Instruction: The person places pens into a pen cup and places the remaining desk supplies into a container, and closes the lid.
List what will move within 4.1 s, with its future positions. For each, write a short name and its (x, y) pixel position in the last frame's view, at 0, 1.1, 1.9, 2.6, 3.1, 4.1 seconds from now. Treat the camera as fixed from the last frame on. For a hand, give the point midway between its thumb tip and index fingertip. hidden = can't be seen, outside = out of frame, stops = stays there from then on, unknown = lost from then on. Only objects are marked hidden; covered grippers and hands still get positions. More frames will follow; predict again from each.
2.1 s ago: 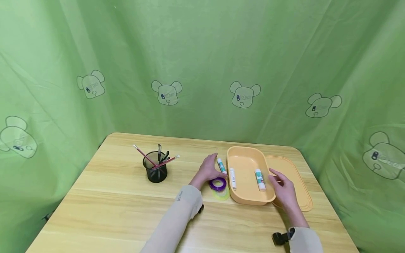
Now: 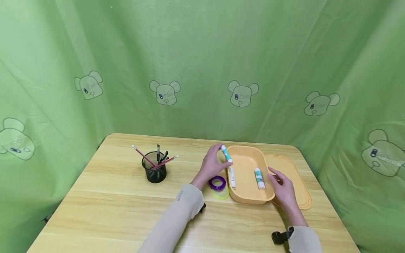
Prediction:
white and teal glue stick: (227, 155) (242, 168) (242, 172) (237, 177) stops
left hand: (237, 153) (252, 167) (252, 171) (251, 172) (250, 164) (230, 179)

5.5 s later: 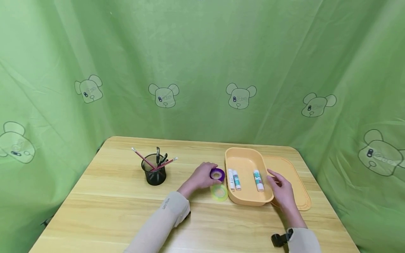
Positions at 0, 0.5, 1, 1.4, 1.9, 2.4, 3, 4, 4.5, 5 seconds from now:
purple tape roll: (217, 175) (218, 167) (220, 162) (223, 161) (233, 163) (240, 162) (239, 163) (233, 165) (230, 164) (229, 165)
left hand: (229, 173) (231, 166) (231, 161) (235, 160) (245, 161) (251, 161) (250, 161) (245, 164) (245, 163) (246, 160)

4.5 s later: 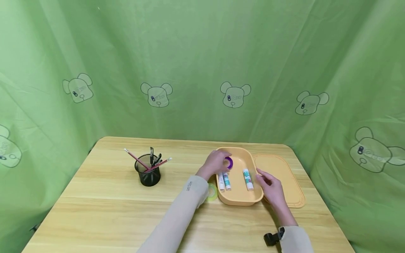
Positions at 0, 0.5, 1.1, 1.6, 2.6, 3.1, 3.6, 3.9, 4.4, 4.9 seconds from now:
yellow-green tape roll: (211, 193) (211, 193) (211, 193) (211, 193) (211, 193) (211, 192) (210, 191) (209, 186) (210, 173) (218, 172)
left hand: (240, 161) (241, 159) (231, 155) (221, 166) (222, 191) (222, 191) (222, 188) (221, 183) (222, 172) (230, 171)

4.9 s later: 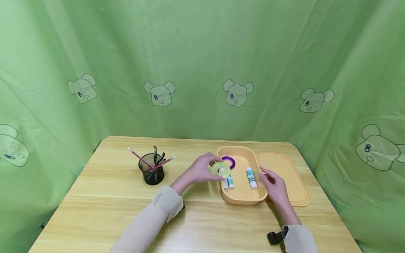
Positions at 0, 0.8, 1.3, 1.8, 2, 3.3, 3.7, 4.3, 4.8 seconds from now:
yellow-green tape roll: (220, 170) (241, 181) (246, 187) (245, 190) stops
left hand: (233, 170) (254, 180) (259, 187) (257, 190) (256, 190) (250, 174) (237, 165) (234, 165) (230, 164)
right hand: (269, 170) (269, 169) (269, 169) (269, 169) (269, 169) (269, 169) (269, 169) (273, 167) (320, 179)

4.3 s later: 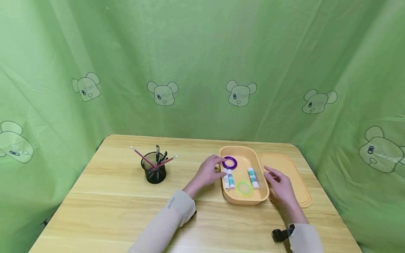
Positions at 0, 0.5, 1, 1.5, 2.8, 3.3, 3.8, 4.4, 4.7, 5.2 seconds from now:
orange container lid: (285, 179) (285, 179) (284, 179) (278, 177) (281, 173) (280, 169) (271, 167) (259, 164) (256, 164) (254, 167)
right hand: (275, 167) (322, 180) (312, 183) (306, 181) (313, 177) (310, 171) (293, 168) (273, 171) (268, 173) (259, 176)

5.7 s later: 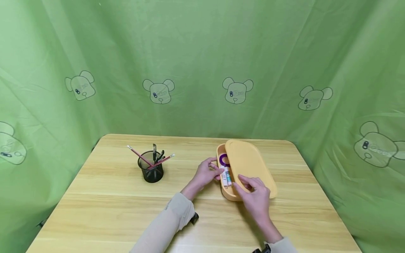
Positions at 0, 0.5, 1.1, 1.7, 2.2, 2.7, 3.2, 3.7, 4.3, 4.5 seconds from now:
orange container lid: (250, 168) (249, 170) (249, 170) (249, 169) (249, 170) (249, 169) (243, 168) stops
left hand: (230, 164) (230, 164) (230, 164) (233, 160) (240, 165) (239, 164) (233, 163) (231, 163) stops
right hand: (246, 180) (243, 182) (243, 182) (274, 162) (280, 164) (278, 165) (271, 166) (269, 167) stops

